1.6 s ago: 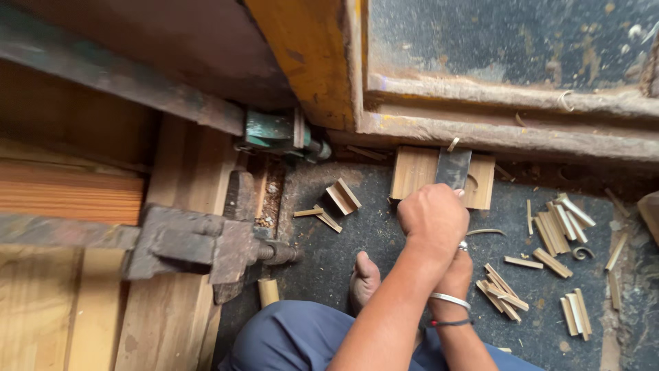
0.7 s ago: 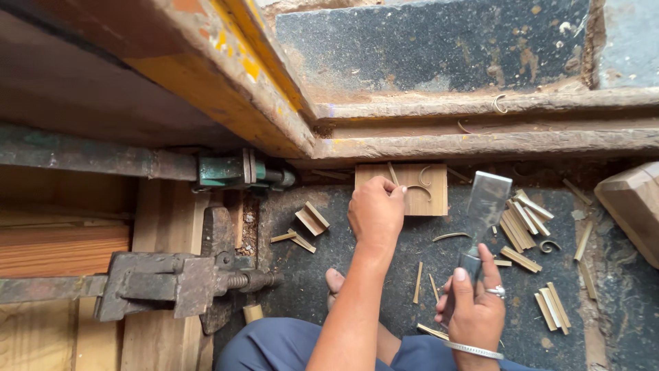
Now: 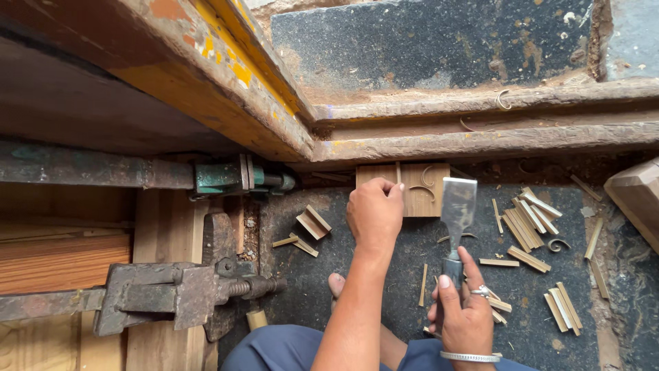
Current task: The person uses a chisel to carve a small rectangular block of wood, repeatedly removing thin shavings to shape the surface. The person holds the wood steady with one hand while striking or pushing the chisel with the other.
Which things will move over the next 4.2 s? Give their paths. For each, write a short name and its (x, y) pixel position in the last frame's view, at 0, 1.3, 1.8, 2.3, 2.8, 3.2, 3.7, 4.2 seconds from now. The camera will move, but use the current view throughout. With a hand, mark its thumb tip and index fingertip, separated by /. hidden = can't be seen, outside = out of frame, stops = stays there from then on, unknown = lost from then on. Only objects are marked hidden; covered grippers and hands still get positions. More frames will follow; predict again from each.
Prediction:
wide chisel with dark handle: (454, 250) (407, 239) (410, 202) (497, 251) (461, 252) (425, 255) (415, 228) (417, 200)
thin wooden stick: (398, 176) (398, 180) (404, 177) (410, 174) (402, 170) (415, 172) stops
left hand: (400, 184)/(396, 191) (412, 235)/(396, 241) (416, 196)/(404, 205) (416, 178)/(403, 177) (401, 176)/(397, 180) (420, 230)/(401, 243) (421, 225)/(408, 234) (427, 202)/(409, 214)
right hand: (441, 280)/(460, 251) (410, 284)/(415, 259) (411, 240)/(413, 216) (497, 266)/(504, 241) (460, 274)/(467, 246) (423, 279)/(431, 247) (413, 259)/(418, 231) (422, 237)/(423, 214)

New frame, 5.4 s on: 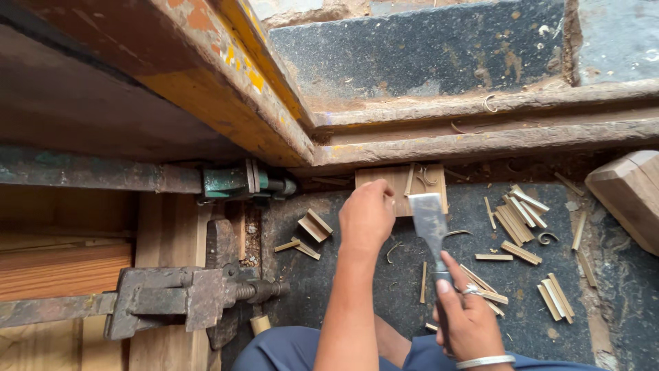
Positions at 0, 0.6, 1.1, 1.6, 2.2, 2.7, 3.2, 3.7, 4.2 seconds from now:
wide chisel with dark handle: (438, 262) (446, 257) (430, 253) (428, 239) (424, 222) (505, 245) (453, 248) (464, 248) (452, 249)
thin wooden stick: (410, 179) (410, 179) (410, 179) (410, 179) (413, 181) (415, 182) (416, 176) (393, 180) (391, 180)
left hand: (390, 197)/(388, 194) (413, 204)/(401, 220) (430, 236)/(408, 242) (428, 232)/(411, 236) (419, 201)/(406, 217) (420, 190)/(411, 190) (423, 176)/(425, 175) (401, 185)/(388, 171) (385, 165)/(379, 174)
right hand: (439, 281)/(443, 256) (444, 275)/(450, 250) (434, 277)/(432, 254) (436, 272)/(432, 249) (434, 236)/(428, 215) (512, 257)/(508, 234) (474, 259)/(452, 236) (478, 265)/(465, 238) (458, 266)/(457, 240)

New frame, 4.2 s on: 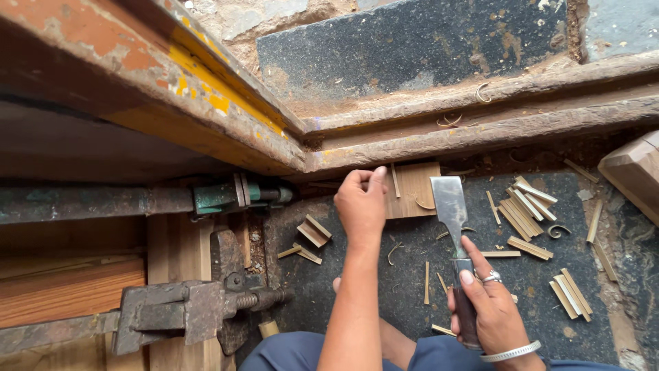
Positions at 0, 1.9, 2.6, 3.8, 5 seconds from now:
wide chisel with dark handle: (459, 250) (622, 302) (564, 266) (477, 249) (437, 271)
thin wooden stick: hidden hidden (447, 233) (404, 176) (412, 175)
left hand: (382, 167)/(378, 177) outside (439, 245)/(438, 234) (416, 186)/(404, 193) (418, 179)/(406, 188)
right hand: (464, 269)/(465, 241) (627, 285)/(607, 270) (565, 294)/(569, 253) (470, 272)/(480, 252) (436, 304)/(446, 272)

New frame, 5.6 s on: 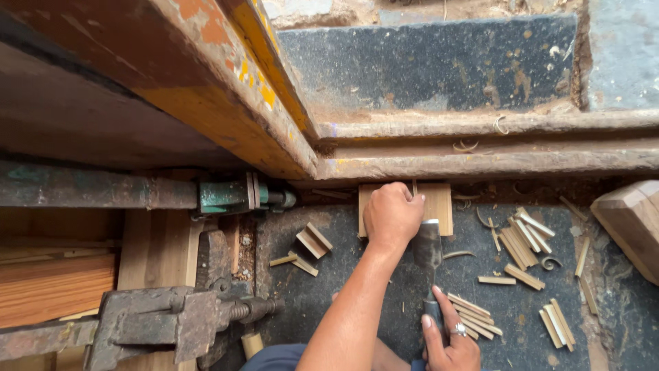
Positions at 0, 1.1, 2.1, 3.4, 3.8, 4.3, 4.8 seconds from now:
wide chisel with dark handle: (430, 291) (420, 241) (429, 254) (464, 268) (454, 271) (450, 271) (434, 291)
thin wooden stick: (415, 192) hidden (419, 197) (412, 199) (408, 201) (414, 198) (408, 207)
left hand: (422, 196)/(409, 207) (433, 227)/(414, 245) (438, 259)/(423, 279) (410, 209)/(401, 216) (409, 204)/(399, 212) (419, 201)/(408, 212) (419, 243)/(400, 255)
right hand: (424, 317)/(436, 291) (419, 267)/(426, 242) (417, 304)/(428, 291) (453, 296)/(468, 269) (446, 297)/(459, 269) (444, 296)/(454, 267) (441, 318)/(439, 288)

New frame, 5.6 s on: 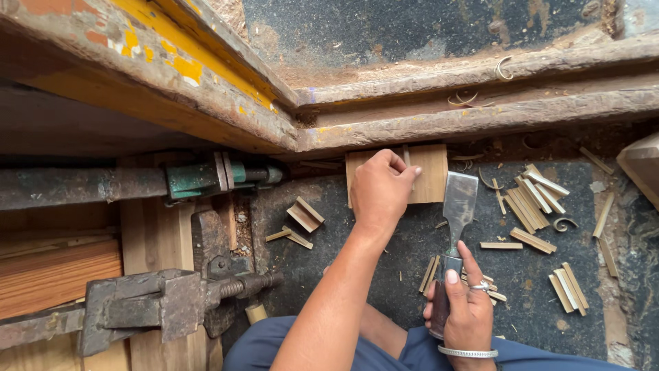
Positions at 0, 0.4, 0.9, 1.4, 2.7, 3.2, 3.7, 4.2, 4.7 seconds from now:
wide chisel with dark handle: (453, 247) (438, 254) (428, 262) (422, 252) (420, 220) (419, 193) (496, 240) (465, 239) (449, 240)
thin wooden stick: (409, 165) (405, 167) (404, 165) (404, 163) (404, 163) (404, 159) (405, 156) (396, 158) (401, 165)
left hand: (417, 169)/(405, 176) (409, 167)/(398, 176) (413, 168)/(386, 178) (427, 219)/(379, 180) (429, 223)/(415, 237) (429, 183)/(411, 199) (420, 166)/(403, 166) (396, 167)/(395, 167) (396, 159)/(386, 168)
right hand: (451, 273)/(460, 245) (437, 282)/(446, 249) (429, 284)/(432, 257) (426, 277)/(425, 248) (426, 260)/(418, 239) (424, 220)/(421, 198) (494, 261)/(500, 233) (460, 260)/(469, 234) (444, 265)/(455, 235)

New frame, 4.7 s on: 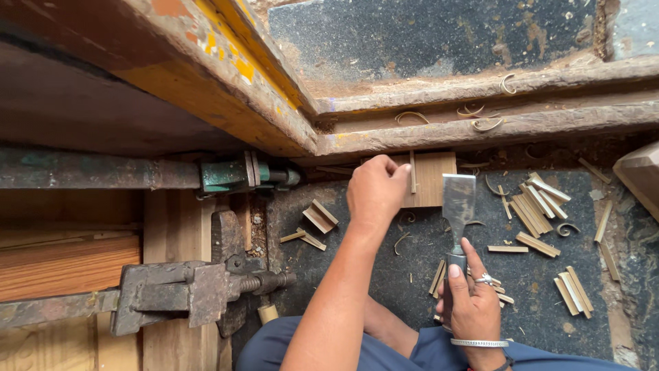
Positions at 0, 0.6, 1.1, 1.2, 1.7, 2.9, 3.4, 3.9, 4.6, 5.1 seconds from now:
wide chisel with dark handle: (456, 246) (468, 242) (472, 236) (471, 235) (463, 240) (460, 243) (454, 278) (457, 276) (457, 271) (452, 263)
thin wooden stick: (413, 172) (429, 155) (430, 163) (432, 166) (431, 165) (421, 176) (422, 179) (420, 175) stops
left hand: (407, 168)/(397, 176) (433, 165)/(426, 163) (448, 161)/(446, 150) (450, 164)/(450, 152) (426, 172)/(419, 172) (418, 177)/(410, 178) (420, 179)/(412, 178) (418, 176)/(412, 173) (418, 174)/(413, 171) (436, 202)/(404, 172)
right hand: (452, 270)/(462, 242) (461, 265)/(473, 239) (462, 254)/(476, 234) (460, 253)/(476, 233) (452, 259)/(468, 238) (452, 270)/(465, 246) (467, 302)/(463, 281) (470, 299)/(464, 277) (469, 293)/(461, 270) (464, 282)/(458, 263)

